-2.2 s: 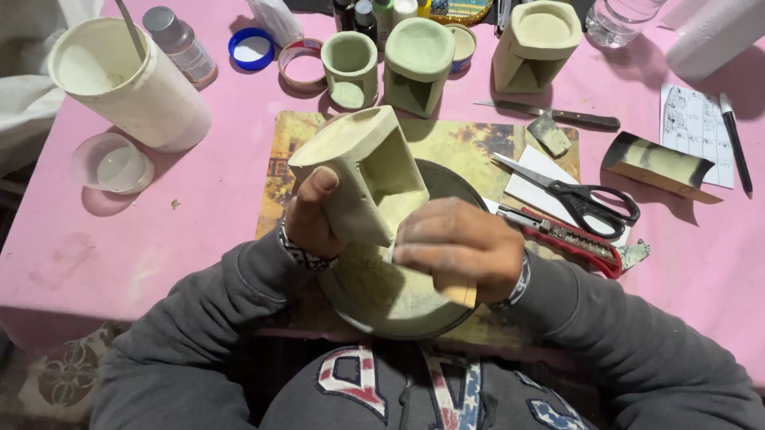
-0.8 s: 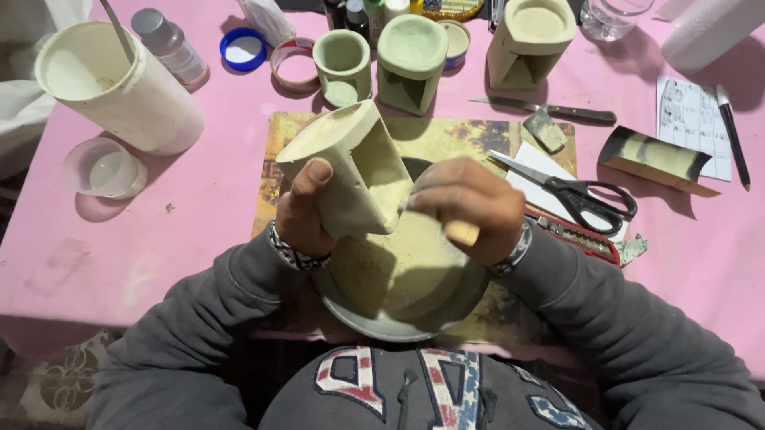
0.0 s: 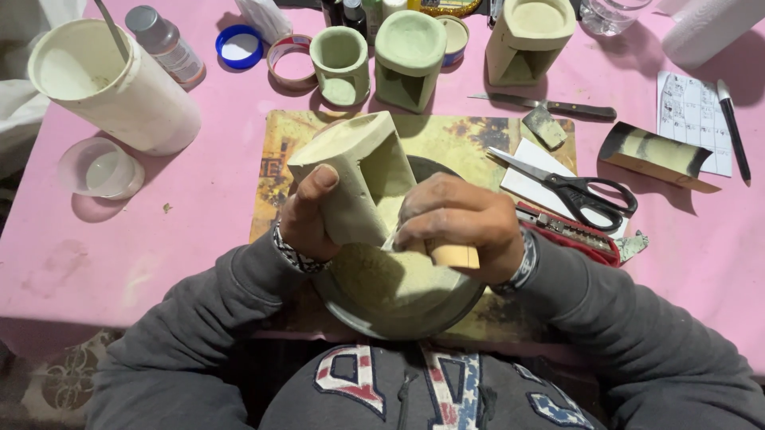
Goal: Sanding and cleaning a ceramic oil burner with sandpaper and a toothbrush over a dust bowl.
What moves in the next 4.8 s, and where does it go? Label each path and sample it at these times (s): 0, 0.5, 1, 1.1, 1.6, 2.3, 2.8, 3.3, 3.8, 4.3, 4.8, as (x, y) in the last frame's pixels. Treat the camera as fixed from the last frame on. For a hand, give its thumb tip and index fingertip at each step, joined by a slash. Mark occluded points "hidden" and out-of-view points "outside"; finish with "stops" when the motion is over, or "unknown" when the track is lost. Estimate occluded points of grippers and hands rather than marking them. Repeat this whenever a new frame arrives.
cream square ceramic oil burner: (355, 177) (344, 175) (342, 178) (344, 176) (345, 168) (344, 167) (346, 169) (343, 178) (332, 175) (341, 187) (368, 189)
folded piece of sandpaper: (449, 254) (458, 221) (440, 244) (437, 267) (438, 269) (434, 288) (433, 279) (432, 280) (450, 246) (487, 190) (472, 201)
left hand: (327, 172)/(359, 145) (310, 191)/(334, 116) (315, 197)/(332, 115) (309, 195)/(329, 114) (308, 177)/(336, 114) (308, 174)/(330, 113) (307, 184)/(338, 109) (296, 199)/(337, 115) (274, 191)/(326, 103) (282, 163)/(333, 126) (311, 148)/(368, 140)
right hand: (410, 250)/(404, 237) (432, 201)/(420, 188) (414, 223)/(402, 204) (405, 248)/(392, 224) (411, 241)/(397, 219) (417, 254)/(401, 239) (405, 246)/(396, 228) (402, 240)/(393, 225) (432, 216)/(422, 194) (479, 174)/(455, 151) (467, 188)/(442, 161)

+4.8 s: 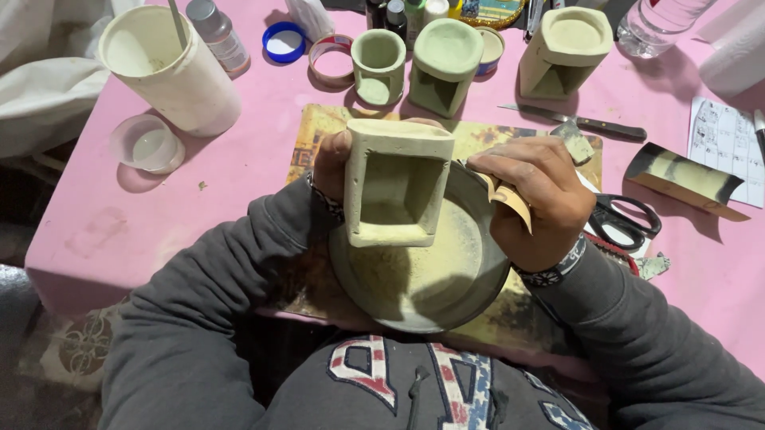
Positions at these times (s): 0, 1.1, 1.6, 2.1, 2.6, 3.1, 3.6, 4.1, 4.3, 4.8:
cream square ceramic oil burner: (397, 183) (410, 161) (421, 173) (426, 172) (426, 169) (430, 168) (394, 151) (397, 165) (406, 167) (404, 165)
folded piece of sandpaper: (509, 199) (447, 199) (468, 202) (465, 204) (468, 202) (468, 200) (508, 216) (489, 260) (472, 290) (473, 297)
left hand: (344, 136)/(400, 133) (393, 183)/(424, 98) (421, 209)/(425, 109) (430, 212)/(431, 112) (430, 208)/(430, 110) (434, 207)/(431, 106) (375, 164)/(395, 87) (352, 157)/(410, 101) (364, 163)/(418, 102) (359, 158)/(414, 105)
right hand: (504, 186)/(482, 156) (429, 215)/(424, 206) (450, 228)/(439, 223) (446, 219)/(432, 213) (447, 223)/(437, 218) (449, 217)/(435, 205) (481, 209)/(469, 188) (457, 241)/(453, 212) (438, 261)/(434, 237) (439, 260)/(433, 243)

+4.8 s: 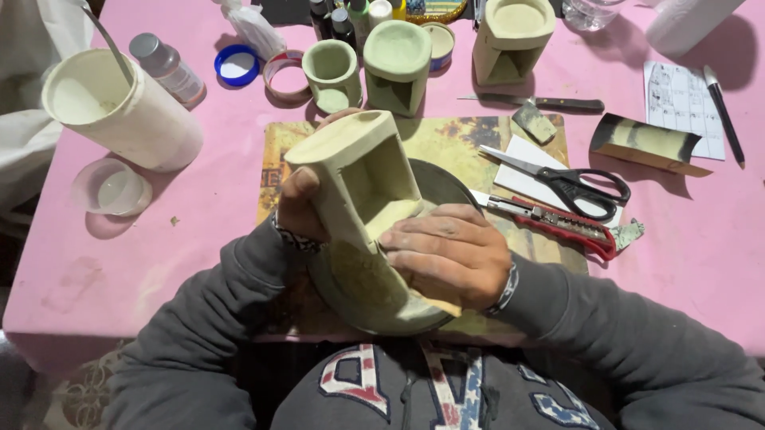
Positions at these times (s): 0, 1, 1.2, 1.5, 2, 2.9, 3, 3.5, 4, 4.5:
cream square ceramic oil burner: (356, 176) (355, 177) (351, 178) (369, 193) (356, 188) (367, 194) (368, 193) (372, 180) (364, 180) (345, 171)
folded piece of sandpaper: (435, 301) (432, 282) (443, 268) (455, 291) (461, 262) (497, 169) (488, 171) (511, 162) stops
left hand: (305, 177)/(360, 113) (303, 175)/(360, 113) (295, 175)/(354, 113) (324, 194)/(374, 130) (335, 224)/(347, 117) (305, 159)/(349, 145) (312, 159)/(354, 146) (322, 179)/(403, 116) (307, 149)/(389, 123) (281, 132)/(351, 123)
right hand: (404, 267)/(394, 251) (406, 261)/(398, 242) (417, 247)/(411, 225) (431, 259)/(420, 248) (445, 237)/(431, 216) (493, 190)/(515, 134) (493, 179)/(509, 119) (412, 258)/(391, 230) (450, 245)/(447, 220) (560, 205)/(554, 189)

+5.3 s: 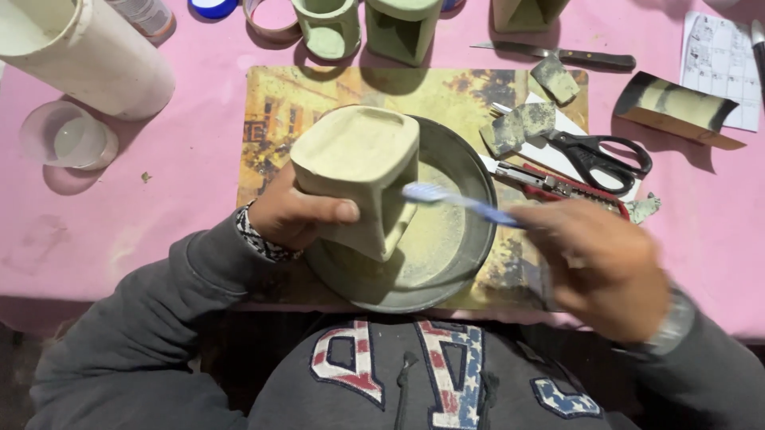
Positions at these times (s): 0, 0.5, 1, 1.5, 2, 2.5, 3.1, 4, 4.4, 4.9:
cream square ceramic oil burner: (357, 177) (355, 159) (341, 152) (338, 168) (339, 171) (355, 166) (363, 155) (336, 205) (331, 207) (336, 201)
blue and white toothbrush: (484, 210) (441, 196) (449, 196) (444, 203) (442, 222) (432, 194) (447, 171) (448, 237) (472, 213) (465, 194)
left hand: (348, 207)/(368, 124) (359, 224)/(354, 99) (344, 228)/(335, 89) (350, 245)/(329, 106) (346, 244)/(333, 105) (361, 226)/(348, 98) (365, 220)/(365, 95) (307, 222)/(339, 186) (291, 230)/(328, 183) (275, 179)/(338, 156)
right hand: (536, 237)/(519, 208) (489, 222)/(453, 194) (486, 224)/(452, 198) (476, 236)/(450, 207) (496, 246)/(461, 218) (483, 221)/(447, 200) (468, 196)/(459, 179) (498, 261)/(478, 235) (509, 249)/(488, 222) (512, 233)/(478, 214)

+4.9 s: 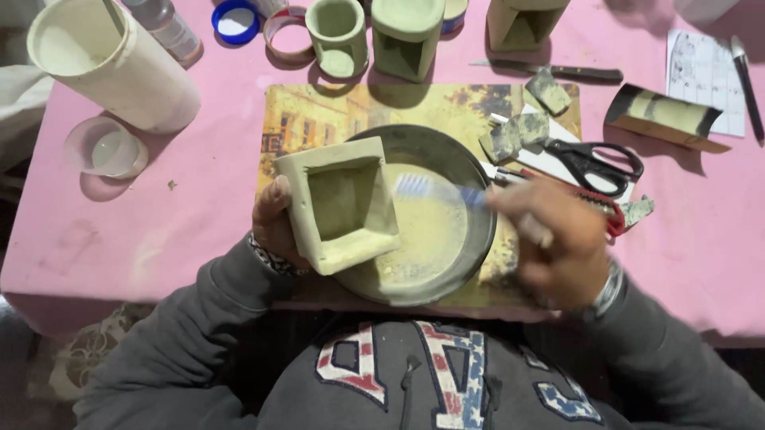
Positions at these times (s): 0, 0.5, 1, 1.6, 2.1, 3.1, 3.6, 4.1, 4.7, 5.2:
cream square ceramic oil burner: (339, 204) (347, 217) (354, 216) (371, 252) (367, 238) (343, 134) (343, 144) (351, 151) (344, 137) (365, 162)
blue and white toothbrush: (469, 197) (472, 187) (477, 177) (456, 184) (472, 152) (467, 191) (471, 183) (449, 188) (397, 216) (510, 171)
left hand: (279, 182)/(341, 159) (289, 183)/(340, 167) (306, 176)/(348, 173) (338, 201)/(371, 205) (335, 187)/(370, 192) (312, 192)/(329, 63) (295, 194)/(345, 70) (288, 172)/(382, 77) (289, 183)/(369, 76) (337, 221)/(400, 109)
right hand: (517, 236)/(482, 217) (501, 209)/(484, 191) (511, 199)/(488, 180) (508, 183)/(479, 165) (503, 168)/(489, 151) (506, 214)/(485, 191) (500, 206)/(491, 183) (513, 213)/(491, 190) (456, 252)/(420, 220) (592, 224)/(548, 186)

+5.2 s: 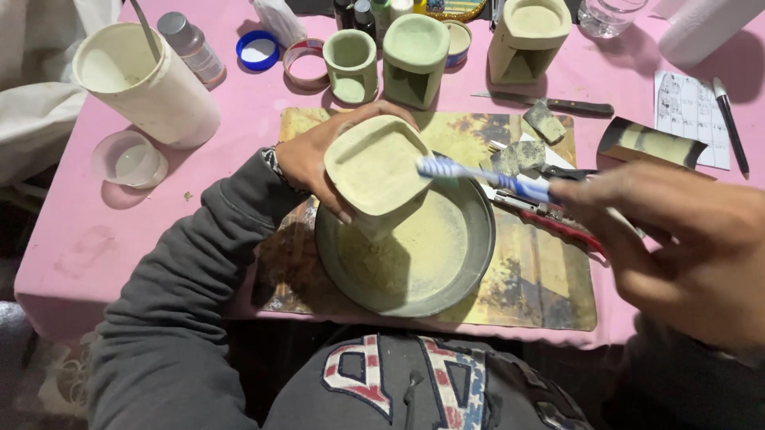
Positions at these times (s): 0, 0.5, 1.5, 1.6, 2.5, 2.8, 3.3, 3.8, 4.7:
cream square ceramic oil burner: (379, 173) (383, 192) (373, 197) (376, 200) (360, 237) (354, 239) (348, 238) (348, 239) (356, 233)
blue and white toothbrush: (514, 185) (460, 187) (468, 202) (465, 193) (468, 201) (452, 224) (451, 230) (458, 219) (449, 209)
left hand: (351, 227)/(413, 127) (367, 241)/(402, 142) (353, 237)/(392, 149) (356, 245)/(399, 154) (352, 277)/(396, 196) (348, 266)/(393, 186) (354, 255)/(391, 176) (356, 252)/(395, 172) (366, 241)/(399, 167)
right hand: (589, 236)/(548, 200) (499, 227)/(481, 214) (513, 221)/(494, 205) (509, 217)/(491, 200) (503, 233)/(487, 217) (488, 239)/(482, 226) (498, 250)/(480, 229) (496, 263)/(478, 240) (490, 251)/(474, 228)

